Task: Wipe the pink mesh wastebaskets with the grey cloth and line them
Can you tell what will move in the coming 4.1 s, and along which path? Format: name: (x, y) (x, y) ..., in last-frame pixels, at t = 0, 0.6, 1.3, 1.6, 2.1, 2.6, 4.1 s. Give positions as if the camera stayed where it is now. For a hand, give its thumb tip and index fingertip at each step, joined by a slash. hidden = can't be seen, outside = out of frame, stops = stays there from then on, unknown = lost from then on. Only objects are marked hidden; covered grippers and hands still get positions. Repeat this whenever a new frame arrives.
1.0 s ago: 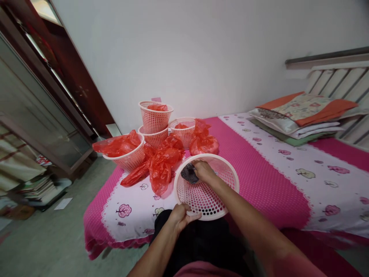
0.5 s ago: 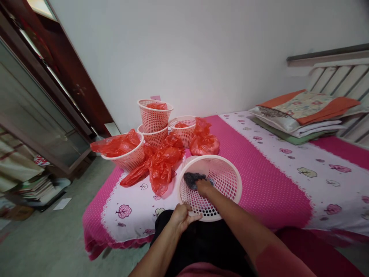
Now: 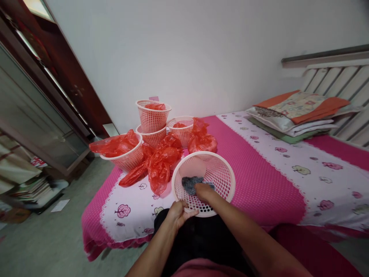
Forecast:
empty pink mesh wastebasket: (203, 182) (198, 177) (199, 179) (192, 176) (201, 182) (201, 185) (200, 175)
grey cloth: (193, 185) (193, 197) (187, 193) (208, 195) (191, 163) (188, 177) (193, 193)
left hand: (190, 207)/(189, 198) (186, 194)/(187, 196) (184, 191)/(190, 198) (188, 199)/(186, 198) (191, 207)/(188, 198) (189, 208)/(189, 200) (186, 196)/(188, 197)
right hand: (197, 197)/(194, 193) (202, 215)/(195, 205) (184, 208)/(181, 202) (209, 191)/(209, 182) (191, 179)/(189, 170) (190, 190)/(185, 181) (203, 211)/(192, 197)

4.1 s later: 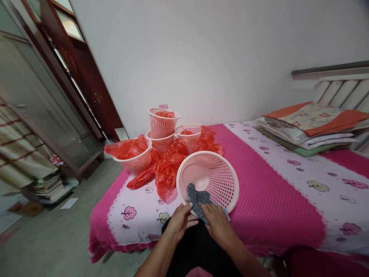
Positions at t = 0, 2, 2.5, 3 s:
empty pink mesh wastebasket: (207, 182) (199, 164) (200, 164) (199, 168)
grey cloth: (199, 201) (187, 170) (188, 174) (188, 179)
right hand: (210, 221)/(198, 205) (188, 175)/(188, 172) (190, 179)/(190, 175) (192, 189)/(189, 180)

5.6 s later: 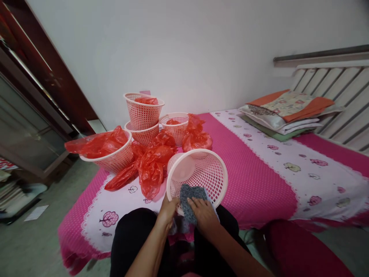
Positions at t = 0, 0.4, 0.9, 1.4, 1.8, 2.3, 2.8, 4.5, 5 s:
empty pink mesh wastebasket: (197, 180) (194, 173) (192, 178) (198, 183) (201, 186) (199, 183) (197, 180) (202, 182) (200, 180)
grey cloth: (193, 201) (185, 195) (201, 186) (188, 177) (187, 181) (189, 203) (188, 204) (189, 184) (192, 193)
left hand: (183, 197)/(180, 189) (182, 189)/(185, 193) (180, 195)/(181, 197) (184, 205)/(184, 198) (186, 207)/(184, 200) unknown
right hand: (192, 220)/(186, 200) (183, 213)/(178, 197) (203, 181)/(200, 180) (187, 184)/(184, 178) (184, 187)/(182, 189) (190, 216)/(185, 213) (193, 217)/(185, 208) (191, 193)/(188, 195) unknown

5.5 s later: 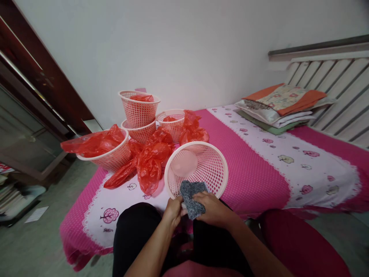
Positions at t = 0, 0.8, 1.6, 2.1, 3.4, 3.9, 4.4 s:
grey cloth: (193, 197) (193, 205) (198, 164) (194, 185) (186, 193) (203, 189) (192, 190)
left hand: (187, 198)/(188, 193) (187, 196)/(186, 192) (184, 198)/(184, 190) (186, 197)/(185, 190) (184, 191)/(185, 191) (179, 190)/(181, 189) (186, 185)/(185, 187)
right hand: (194, 215)/(190, 204) (186, 196)/(185, 185) (200, 168)/(199, 158) (196, 195)/(190, 192) (192, 208)/(180, 194) (208, 197)/(200, 194) (193, 202)/(189, 195)

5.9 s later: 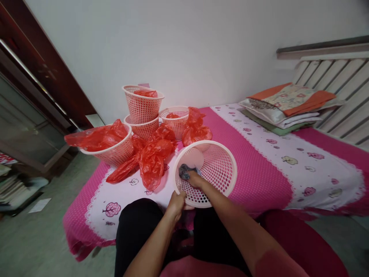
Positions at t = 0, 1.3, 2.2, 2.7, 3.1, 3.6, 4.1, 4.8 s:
empty pink mesh wastebasket: (204, 173) (203, 171) (194, 167) (192, 164) (195, 160) stops
grey cloth: (186, 172) (200, 199) (219, 185) (216, 174) (216, 179) (241, 184) (207, 161) (184, 151)
left hand: (188, 192)/(190, 188) (187, 190)/(188, 188) (184, 187)/(183, 183) (171, 172)/(168, 165) (170, 153)/(170, 151) (171, 152)/(172, 142) (174, 154)/(177, 142) (176, 148)/(179, 144)
right hand: (183, 177)/(181, 179) (206, 215)/(192, 204) (227, 194)/(212, 189) (221, 182)/(211, 174) (223, 190)/(214, 180) (243, 175)/(241, 171) (209, 154)/(210, 153) (179, 152)/(180, 147)

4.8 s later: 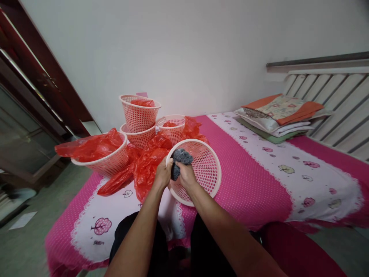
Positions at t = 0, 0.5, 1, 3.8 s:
grey cloth: (180, 162) (178, 183) (195, 167) hidden
left hand: (172, 159)/(175, 155) (171, 158)/(174, 157) (172, 159)/(176, 156) (179, 173)/(177, 162)
right hand: (175, 162)/(177, 158) (179, 190)/(178, 192) (195, 163)/(195, 161) unknown

